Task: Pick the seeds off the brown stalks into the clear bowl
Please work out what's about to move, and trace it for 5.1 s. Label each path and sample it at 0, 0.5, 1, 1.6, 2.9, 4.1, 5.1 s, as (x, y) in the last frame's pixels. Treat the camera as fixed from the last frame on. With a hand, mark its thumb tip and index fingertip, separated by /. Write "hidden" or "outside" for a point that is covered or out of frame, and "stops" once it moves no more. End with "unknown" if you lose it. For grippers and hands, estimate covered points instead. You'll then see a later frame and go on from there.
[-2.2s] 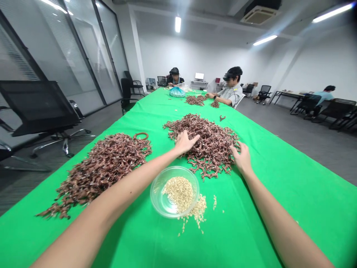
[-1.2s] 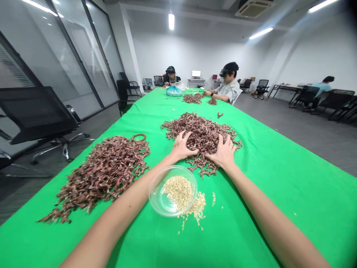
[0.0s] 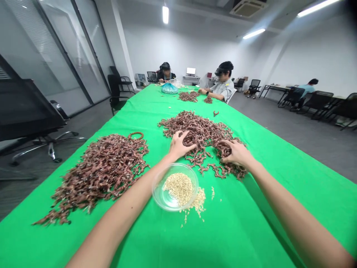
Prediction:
bunch of brown stalks: (231, 156) (242, 166) (261, 191) (269, 216) outside outside outside
left hand: (196, 146)/(189, 131) (193, 144)/(189, 132) (162, 133)/(164, 135) outside outside outside outside
right hand: (222, 160)/(221, 142) (233, 169)/(229, 151) (254, 195)/(246, 170) (263, 223)/(251, 190) outside/(238, 256) outside/(241, 234) outside/(232, 223)

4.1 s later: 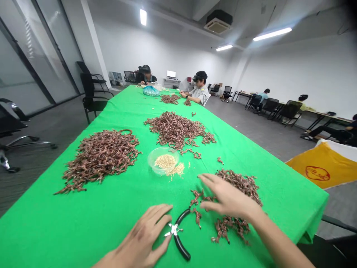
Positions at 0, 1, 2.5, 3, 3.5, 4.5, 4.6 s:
bunch of brown stalks: (235, 199) (238, 197) (246, 208) stops
black-handled pliers: (176, 230) (174, 233) (172, 221) (172, 220) (173, 216) (177, 216) (176, 216)
left hand: (166, 236)/(173, 223) (164, 241)/(173, 228) (168, 235)/(169, 227) (170, 234)/(170, 227) (169, 236)/(171, 224) (173, 236)/(173, 221) (173, 236)/(172, 221)
right hand: (204, 208)/(200, 176) (202, 196)/(199, 177) unknown

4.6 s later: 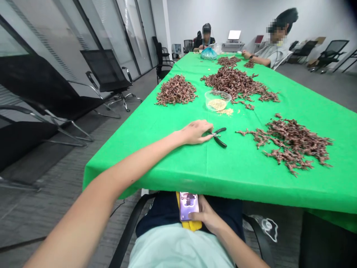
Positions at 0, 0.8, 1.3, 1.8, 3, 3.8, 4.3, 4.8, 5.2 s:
smartphone: (189, 206) (189, 203) (195, 203) (195, 203) (192, 203) (191, 202) (192, 203) (200, 204) (196, 208)
flat yellow case: (191, 223) (189, 220) (197, 220) (196, 221) (193, 219) (192, 219) (193, 222) (204, 222) (212, 229)
right hand: (190, 218)/(189, 195) (189, 212)/(191, 191) (194, 205)/(193, 194) (193, 205)/(194, 192) (189, 215)/(190, 200) (197, 211)/(191, 193) (195, 208)/(192, 191) (196, 196)/(196, 191) (194, 207)/(192, 196)

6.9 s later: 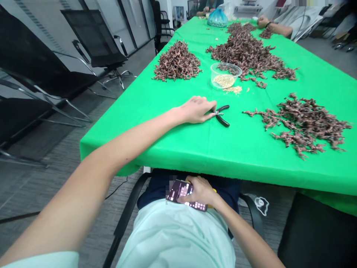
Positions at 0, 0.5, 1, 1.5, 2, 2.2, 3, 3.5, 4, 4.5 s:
smartphone: (188, 195) (188, 195) (189, 194) (190, 195) (190, 193) (191, 189) (194, 186) (197, 185) (200, 185) (225, 194)
flat yellow case: (213, 192) (211, 205) (211, 205) (214, 195) (212, 207) (209, 206) (208, 202) (204, 200) (207, 201) (222, 217)
right hand: (181, 199)/(187, 186) (182, 190)/(187, 189) (182, 185)/(188, 190) (178, 181)/(189, 189) (186, 172)/(188, 186) (191, 170)/(187, 176) (195, 170)/(194, 169) (196, 184)/(195, 176) (198, 181)/(197, 175) (216, 190)/(232, 185)

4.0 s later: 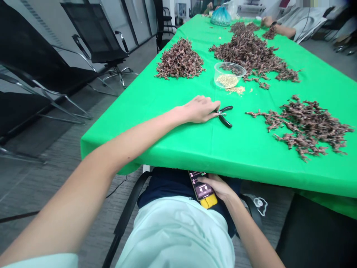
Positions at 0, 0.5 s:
smartphone: (201, 185) (226, 194)
flat yellow case: (208, 201) (222, 217)
right hand: (199, 181)/(198, 175) (217, 190)/(233, 186)

